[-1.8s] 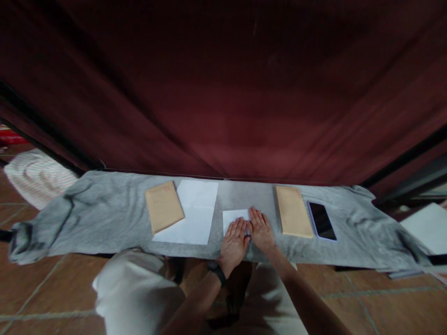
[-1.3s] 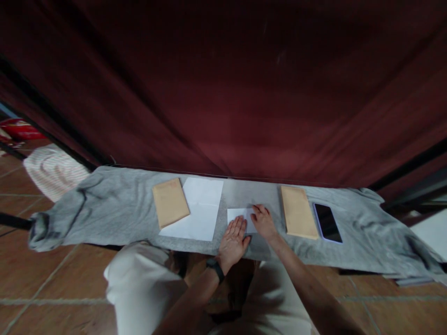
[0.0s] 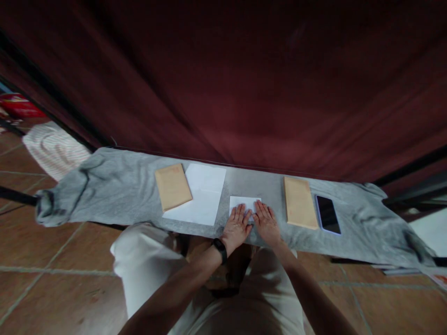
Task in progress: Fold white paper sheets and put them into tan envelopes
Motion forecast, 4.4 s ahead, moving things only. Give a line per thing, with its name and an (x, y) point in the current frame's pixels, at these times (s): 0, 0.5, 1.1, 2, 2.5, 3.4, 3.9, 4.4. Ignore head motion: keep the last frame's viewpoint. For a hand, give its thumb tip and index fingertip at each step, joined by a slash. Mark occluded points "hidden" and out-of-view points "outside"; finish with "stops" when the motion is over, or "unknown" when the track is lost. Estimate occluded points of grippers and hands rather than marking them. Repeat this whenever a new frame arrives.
left hand: (251, 226)/(250, 212) (251, 226)/(251, 211) (249, 225)/(250, 211) (248, 225)/(250, 210) (247, 222)/(246, 209) (238, 212)/(235, 199) (235, 213)/(232, 201) (237, 207)/(236, 195)

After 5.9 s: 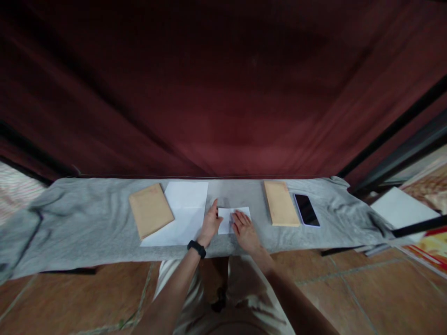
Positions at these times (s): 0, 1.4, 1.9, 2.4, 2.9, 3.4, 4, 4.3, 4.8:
folded white paper: (233, 221) (233, 221) (234, 220) (234, 219) (235, 220) (234, 203) (234, 217) stops
left hand: (219, 218)/(217, 200) (228, 230)/(225, 216) (227, 232)/(222, 218) (238, 233)/(235, 220) (241, 234)/(237, 219) (230, 210)/(233, 206) (223, 224)/(215, 214) (222, 227)/(217, 215) (222, 222)/(221, 211)
right hand: (235, 225)/(232, 215) (240, 224)/(239, 213) (242, 224)/(244, 211) (251, 222)/(250, 213) (252, 221)/(246, 221) (255, 210)/(253, 205) (248, 221)/(247, 216) (243, 224)/(241, 213) (234, 224)/(233, 213)

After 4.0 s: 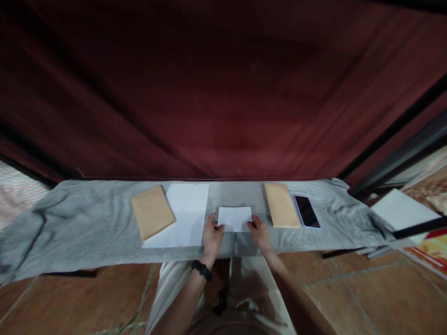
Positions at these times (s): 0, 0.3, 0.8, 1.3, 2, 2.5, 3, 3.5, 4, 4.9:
left hand: (224, 225)/(216, 216) (223, 229)/(217, 217) (223, 224)/(222, 213) (236, 223)/(232, 212) (227, 226)/(222, 213) (224, 227)/(220, 214) (231, 230)/(229, 215) (223, 228)/(220, 215) (226, 222)/(217, 208) (225, 223)/(220, 215)
right hand: (249, 223)/(248, 218) (243, 225)/(241, 214) (235, 226)/(233, 215) (238, 227)/(234, 214) (246, 228)/(246, 215) (242, 229)/(240, 217) (242, 234)/(242, 220) (242, 234)/(242, 220) (238, 237)/(241, 220) (251, 223)/(252, 224)

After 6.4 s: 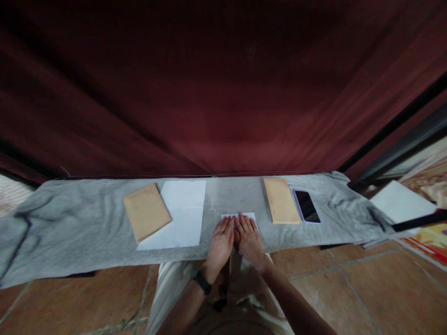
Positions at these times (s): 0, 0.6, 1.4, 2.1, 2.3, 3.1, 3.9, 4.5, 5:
left hand: (230, 232)/(234, 221) (234, 233)/(230, 217) (226, 233)/(224, 220) (224, 232)/(221, 218) (220, 229)/(222, 221) (224, 231)/(220, 229) (175, 223)/(172, 217) (147, 225)/(134, 227) unknown
right hand: (238, 233)/(234, 218) (242, 232)/(244, 217) (251, 234)/(255, 220) (259, 237)/(251, 226) (258, 226)/(253, 225) (248, 226)/(246, 225) (249, 222)/(250, 224) (249, 225)/(249, 226) (249, 226)/(249, 224)

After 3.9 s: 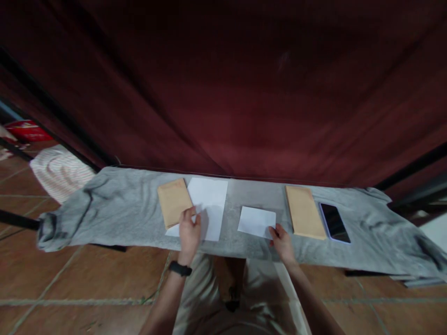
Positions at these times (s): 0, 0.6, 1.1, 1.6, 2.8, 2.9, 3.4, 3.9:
tan envelope: (175, 202) (175, 202) (174, 202) (173, 202) (223, 222) (224, 222) (228, 230) (231, 230)
left hand: (200, 216)/(196, 210) (175, 214)/(164, 213) unknown
right hand: (269, 227)/(268, 229) (268, 230)/(267, 231) (268, 231)/(267, 229) (268, 230)/(267, 230) (246, 234)/(243, 231) (245, 234)/(243, 231) (252, 238)/(248, 236) (256, 236)/(255, 237)

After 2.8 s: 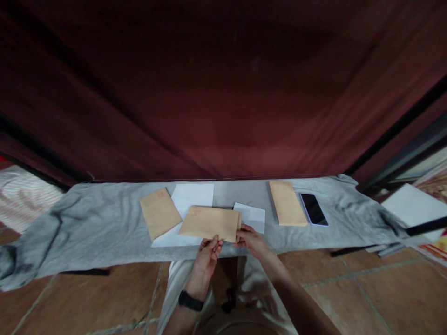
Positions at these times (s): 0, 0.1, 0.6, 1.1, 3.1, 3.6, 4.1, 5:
folded white paper: (251, 218) (251, 218) (251, 218) (251, 218) (251, 218) (251, 218) (249, 217) (259, 213)
tan envelope: (211, 224) (211, 225) (216, 232) (220, 231) (227, 233) (223, 230) (215, 227) (211, 229)
left hand: (220, 236)/(214, 244) (222, 239)/(218, 246) (227, 252)/(227, 217) (226, 249)/(227, 215) (227, 254)/(233, 219) (225, 244)/(232, 214) (217, 239)/(219, 212) (214, 241)/(213, 213)
right hand: (234, 232)/(232, 230) (233, 233)/(232, 230) (241, 236)/(237, 235) (245, 234)/(244, 235) unknown

